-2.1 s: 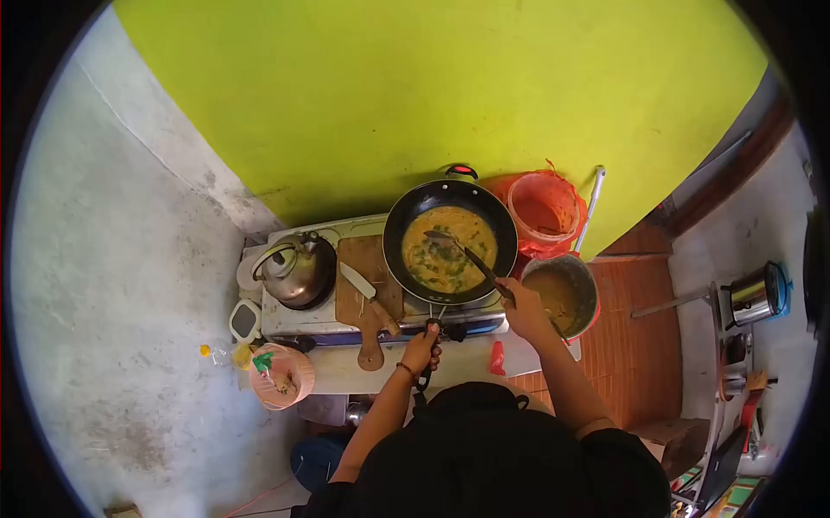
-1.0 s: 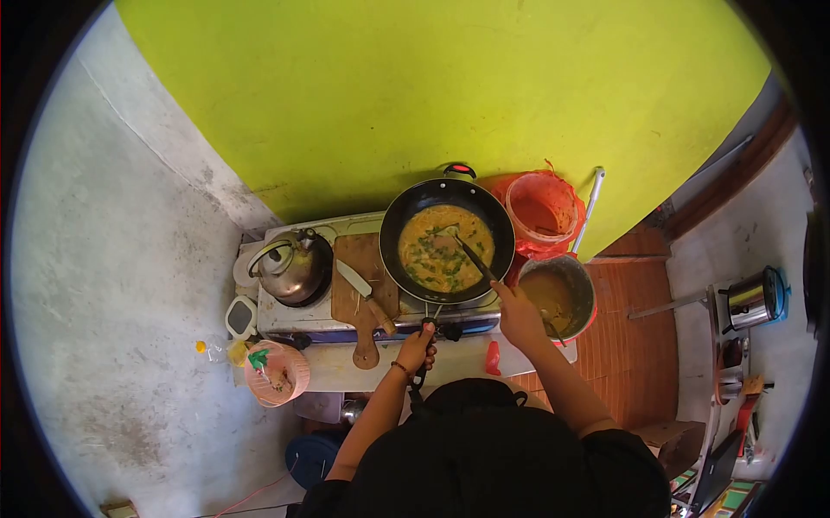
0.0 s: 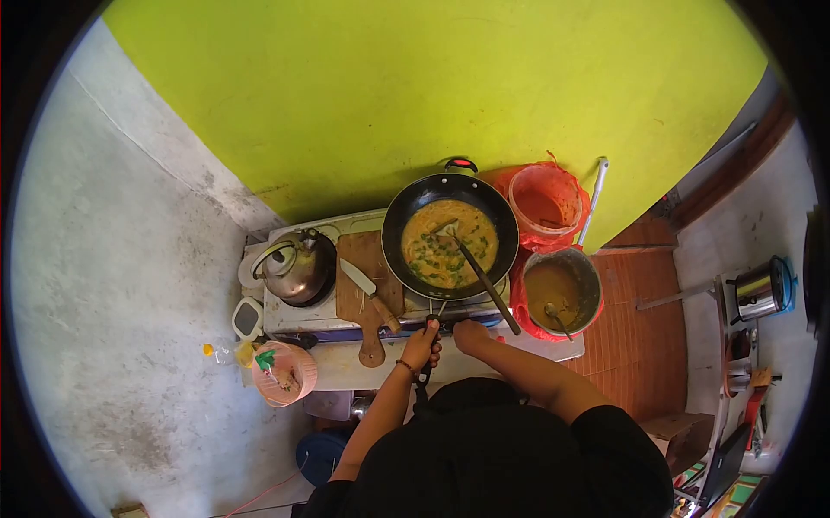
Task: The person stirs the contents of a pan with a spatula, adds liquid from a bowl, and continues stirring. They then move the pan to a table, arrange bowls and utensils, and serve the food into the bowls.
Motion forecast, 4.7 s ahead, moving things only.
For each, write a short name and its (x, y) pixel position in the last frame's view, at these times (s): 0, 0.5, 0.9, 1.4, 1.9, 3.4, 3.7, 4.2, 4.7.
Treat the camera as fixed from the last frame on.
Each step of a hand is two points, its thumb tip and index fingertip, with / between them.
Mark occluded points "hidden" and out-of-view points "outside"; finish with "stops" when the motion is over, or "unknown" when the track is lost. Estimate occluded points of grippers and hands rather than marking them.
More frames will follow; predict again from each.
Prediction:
black-handled metal spatula: (476, 269) (476, 269) (469, 258) (483, 248) (489, 247) (485, 215) (494, 209) (505, 230) (518, 227)
right hand: (461, 336)/(461, 336) (457, 336)/(464, 341) (480, 309)/(483, 303) (519, 295)/(511, 274) (526, 287)/(517, 270) (524, 237)/(515, 227) (535, 231)/(529, 221) (529, 232)/(527, 233) (546, 218)/(553, 223)

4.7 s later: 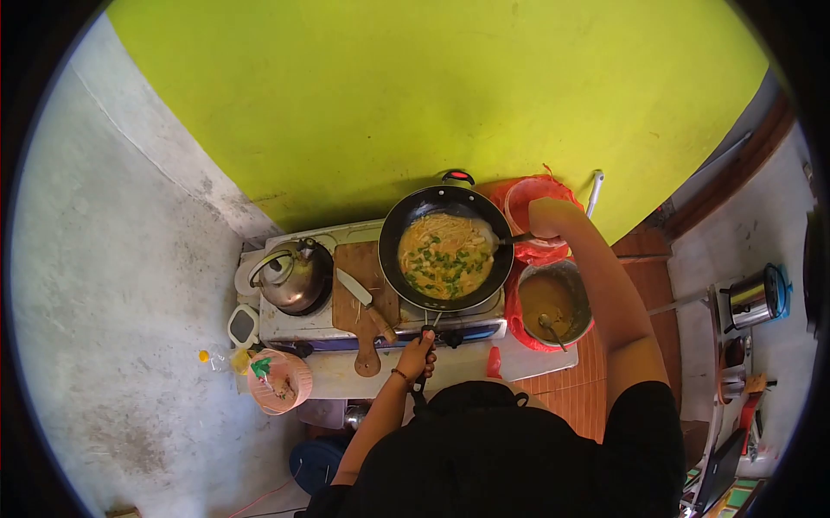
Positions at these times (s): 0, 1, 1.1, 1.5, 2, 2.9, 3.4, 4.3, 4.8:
black-handled metal spatula: (514, 240) (486, 217) (484, 208) (448, 227) (474, 251) (474, 263) (461, 253) (459, 251) (505, 298)
right hand: (541, 232)/(548, 236) (511, 213)/(509, 213) (517, 212)/(516, 214) (487, 254)/(473, 238) (523, 278)/(507, 264) (520, 291)/(502, 274) (502, 296)/(487, 274) (493, 299)/(482, 273) (551, 331)/(539, 316)

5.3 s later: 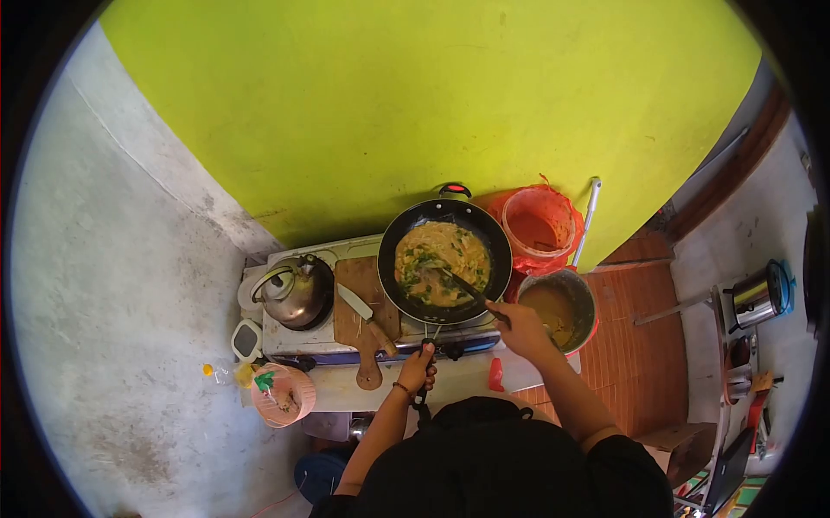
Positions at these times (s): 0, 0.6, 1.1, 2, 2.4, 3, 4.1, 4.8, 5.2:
black-handled metal spatula: (467, 287) (455, 305) (453, 297) (460, 275) (502, 314) (458, 273) (486, 290) (485, 294) (468, 269)
right hand: (500, 322)/(491, 304) (494, 343)/(481, 324) (496, 336)/(480, 318) (494, 311)/(487, 294) (548, 346)/(537, 334) (488, 313)/(480, 296) (519, 323)/(510, 308) (522, 327)/(507, 310) (499, 314)/(488, 290)

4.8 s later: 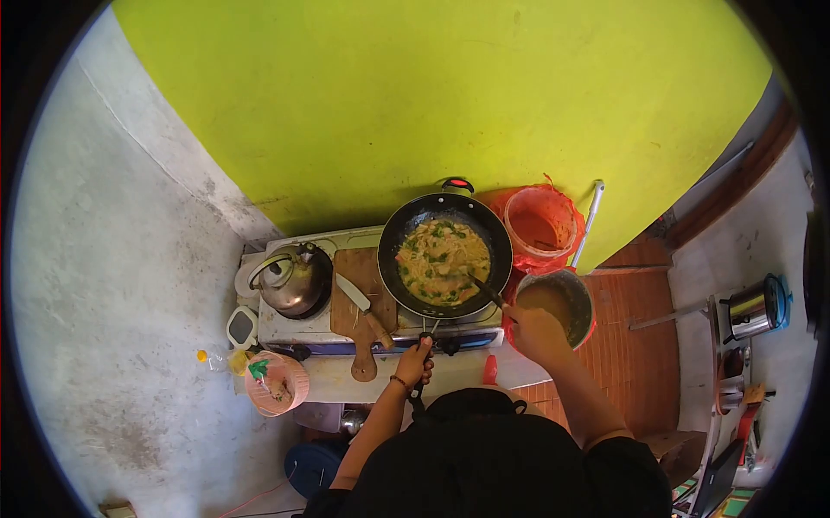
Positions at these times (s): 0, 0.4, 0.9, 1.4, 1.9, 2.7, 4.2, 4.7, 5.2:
black-handled metal spatula: (485, 290) (469, 265) (488, 290) (470, 266) (507, 304) (484, 264) (476, 265) (492, 292) (510, 297)
right hand: (521, 325)/(506, 307) (498, 310)/(488, 287) (519, 335)/(507, 311) (498, 315)/(490, 290) (540, 336)/(531, 320) (516, 303)/(508, 286) (504, 308)/(495, 289) (523, 332)/(513, 315) (535, 320)/(528, 304)

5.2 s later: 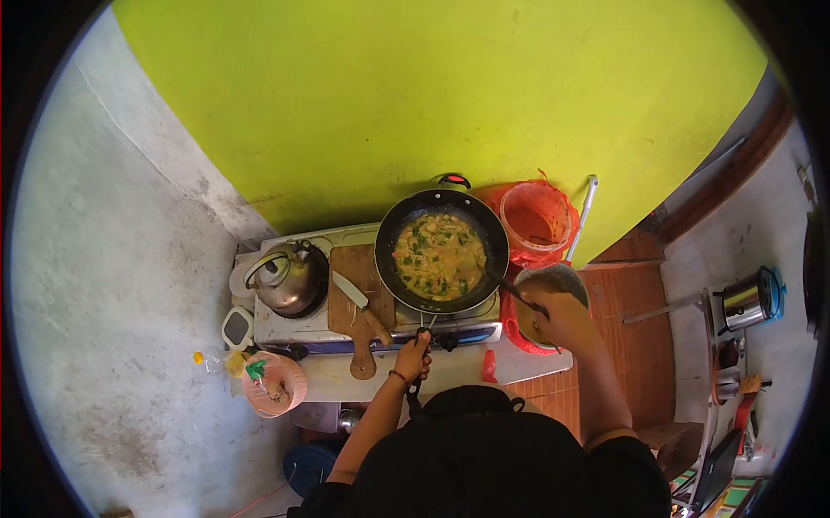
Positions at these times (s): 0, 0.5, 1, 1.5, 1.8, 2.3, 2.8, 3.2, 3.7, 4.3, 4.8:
black-handled metal spatula: (511, 290) (455, 290) (450, 286) (479, 309) (438, 280) (459, 241) (450, 286) (516, 297) (460, 269) (483, 296) (453, 278)
right hand: (536, 312)/(529, 297) (490, 322)/(479, 307) (489, 325)/(476, 308) (520, 336)/(510, 320) (463, 315)/(460, 298) (475, 280)/(475, 260) (487, 321)/(476, 302) (556, 322)/(544, 304) (494, 302)/(484, 286) (524, 325)/(512, 313) (485, 314)/(475, 298)

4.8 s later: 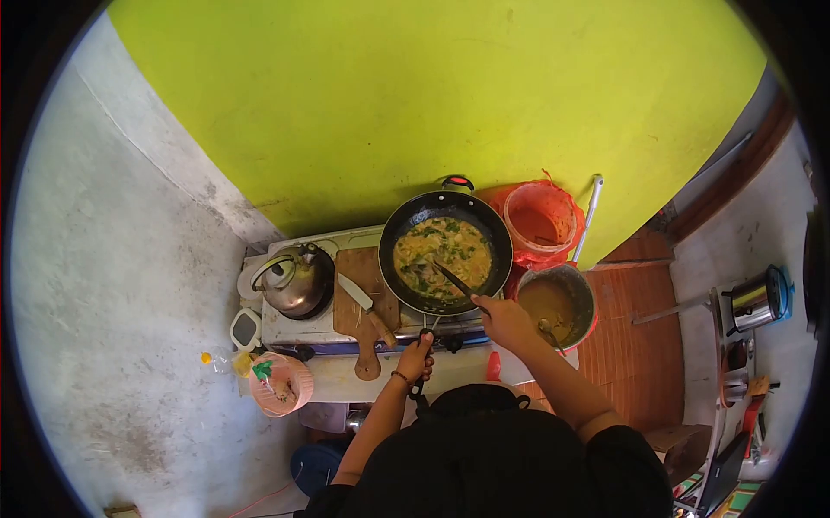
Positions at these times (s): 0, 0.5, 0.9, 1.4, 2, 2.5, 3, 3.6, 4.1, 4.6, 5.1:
black-handled metal spatula: (454, 280) (511, 299) (472, 266) (488, 278) (504, 278) (494, 269) (490, 265) (490, 305) (460, 285) (444, 285) (458, 244)
right hand: (486, 316)/(476, 300) (549, 328)/(540, 313) (506, 307)/(497, 289) (520, 314)/(511, 298) (536, 304)/(532, 300) (525, 297)/(518, 283) (519, 300)/(511, 285) (526, 330)/(515, 315) (496, 318)/(491, 300) (477, 316)/(474, 302) (474, 278)/(476, 262)

